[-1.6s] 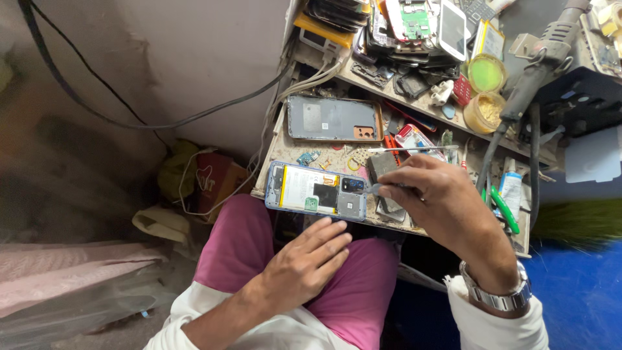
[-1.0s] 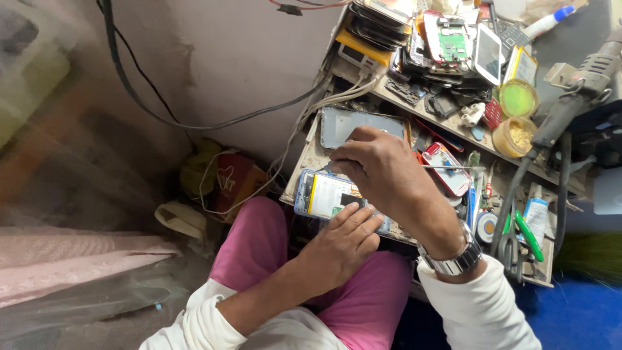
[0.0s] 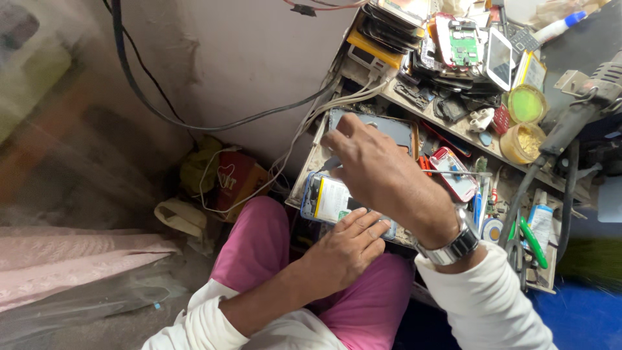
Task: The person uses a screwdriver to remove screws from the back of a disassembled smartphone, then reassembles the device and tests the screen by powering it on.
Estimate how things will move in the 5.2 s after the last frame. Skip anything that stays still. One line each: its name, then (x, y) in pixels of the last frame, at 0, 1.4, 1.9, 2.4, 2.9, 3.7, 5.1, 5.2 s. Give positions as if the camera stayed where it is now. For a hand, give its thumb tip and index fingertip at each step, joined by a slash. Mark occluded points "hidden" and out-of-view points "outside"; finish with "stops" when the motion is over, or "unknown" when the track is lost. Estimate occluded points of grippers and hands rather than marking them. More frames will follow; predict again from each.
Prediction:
small grey precision screwdriver: hidden (327, 144) (330, 147) (330, 147) (328, 141) (397, 177) (378, 189) (378, 190)
left hand: (373, 255)/(378, 244) (371, 253)/(376, 242) (370, 253)/(376, 242) (370, 252)/(375, 241) (368, 252)/(375, 240) (334, 201)/(332, 187) stops
right hand: (329, 167)/(330, 148) (324, 157)/(331, 137) (318, 164)/(313, 125) (319, 158)/(317, 126) (321, 154)/(324, 131) (390, 180)/(401, 150) (372, 197)/(380, 165) (371, 199)/(379, 167)

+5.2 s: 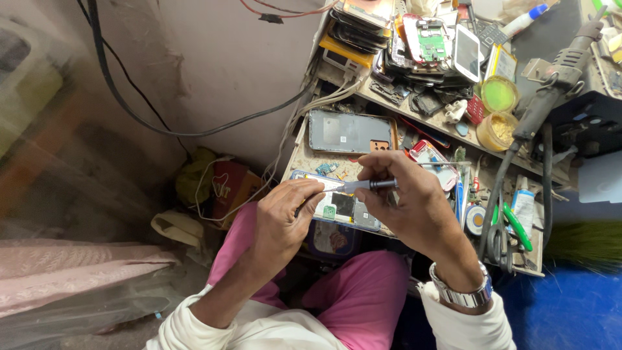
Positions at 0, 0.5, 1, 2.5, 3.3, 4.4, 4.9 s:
small grey precision screwdriver: (363, 185) (361, 182) (328, 169) (323, 167) hidden hidden hidden
left hand: (323, 197)/(321, 185) (310, 208)/(304, 188) (337, 244)/(347, 217) (339, 243)/(349, 220) (335, 239)/(351, 217) stops
right hand: (357, 194)/(362, 163) (358, 189)/(363, 155) (318, 175)/(321, 148) (311, 174)/(315, 148) (296, 171)/(299, 148) (305, 172)/(309, 147) (302, 178)/(297, 138)

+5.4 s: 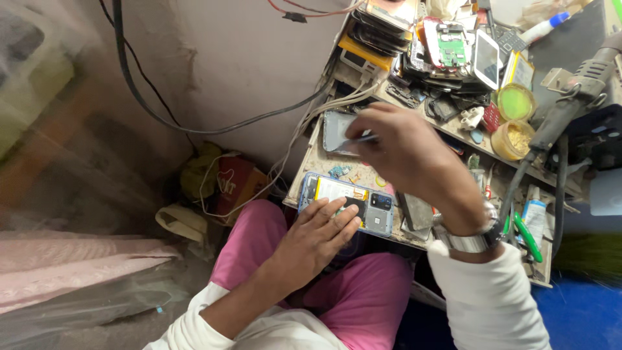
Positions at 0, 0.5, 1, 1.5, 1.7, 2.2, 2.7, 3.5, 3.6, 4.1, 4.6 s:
small grey precision screwdriver: (356, 142) (399, 151) (405, 150) (386, 176) (385, 178) (385, 175) (383, 175) (355, 183) (345, 184) (336, 182) hidden
left hand: (340, 240)/(356, 220) (339, 239)/(354, 218) (342, 238)/(357, 216) (339, 188)/(342, 163) (341, 185)/(344, 167) (340, 184)/(341, 171) (338, 183)/(340, 172) (334, 245)/(333, 235) (331, 248)/(334, 235) stops
right hand: (349, 147)/(352, 137) (394, 154)/(393, 145) (403, 153)/(403, 142) (388, 176)/(384, 168) (385, 176)/(381, 168) (384, 176)/(382, 168) (383, 176)/(381, 167) (356, 192)/(356, 179) (340, 191)/(343, 178) (328, 195)/(329, 181) (318, 185)/(333, 174)

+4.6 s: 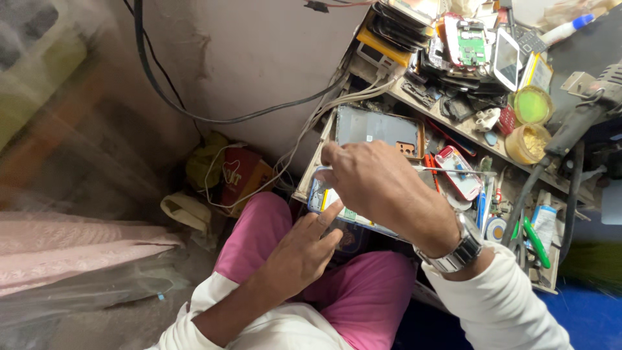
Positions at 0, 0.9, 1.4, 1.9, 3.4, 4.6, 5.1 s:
small grey precision screwdriver: hidden hidden hidden hidden (364, 208) (338, 196) (338, 194)
left hand: (333, 248)/(339, 233) (331, 248)/(335, 236) (331, 248)/(334, 236) (331, 245)/(334, 237) (311, 213)/(327, 206) (315, 223)/(312, 185) (313, 217)/(315, 186)
right hand: (326, 180)/(341, 169) (319, 180)/(311, 142) (322, 178)/(328, 148) (313, 182)/(311, 144) (363, 215)/(369, 203) (330, 203)/(335, 187) (330, 203)/(335, 187)

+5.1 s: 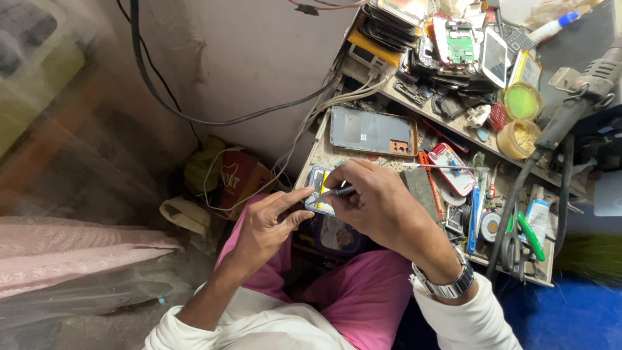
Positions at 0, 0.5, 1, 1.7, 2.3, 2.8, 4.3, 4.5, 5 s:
blue smartphone with exposed battery: (335, 195) (336, 197) (335, 197) (331, 196) (318, 201) (317, 194) (349, 198) stops
small grey precision screwdriver: (335, 193) (339, 193) (338, 193) (333, 194) (329, 192) (324, 190) (375, 167) (439, 175) (406, 212)
left hand: (311, 218)/(312, 186) (310, 217)/(313, 187) (309, 217)/(312, 187) (309, 216)/(313, 187) (308, 215)/(311, 187) (308, 215)/(310, 188) (307, 218)/(308, 187) (300, 214)/(296, 178) (296, 197)/(291, 181)
right hand: (327, 202)/(332, 187) (331, 199)/(335, 185) (331, 200)/(334, 185) (326, 204)/(332, 187) (314, 195)/(329, 181) (314, 196)/(310, 162) (354, 170)/(358, 155) (440, 181)/(449, 169) (388, 214)/(399, 217)

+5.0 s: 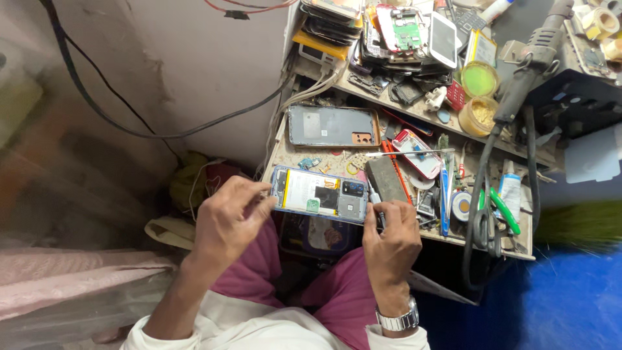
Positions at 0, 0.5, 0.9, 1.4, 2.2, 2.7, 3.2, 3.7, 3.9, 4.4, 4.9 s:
blue smartphone with exposed battery: (320, 194) (323, 196) (321, 197) (328, 210) (319, 285) (323, 283) (325, 282) (325, 282) (322, 283) stops
left hand: (274, 201)/(268, 186) (306, 221)/(328, 159) (298, 222)/(322, 150) (317, 264)/(301, 189) (296, 231)/(296, 237) (289, 230)/(300, 236) (286, 235)/(300, 234) (293, 237)/(295, 233) (291, 232)/(290, 233) (266, 205)/(260, 217) (288, 229)/(291, 243)
right hand: (370, 207)/(380, 208) (381, 230)/(389, 223) (331, 231)/(316, 229) (343, 218)/(331, 219) (331, 266)/(322, 267) (336, 264)/(324, 262) (338, 263)/(326, 261) (338, 259)/(324, 255) (336, 261)/(322, 258) (338, 259)/(323, 258) (334, 261)/(323, 263)

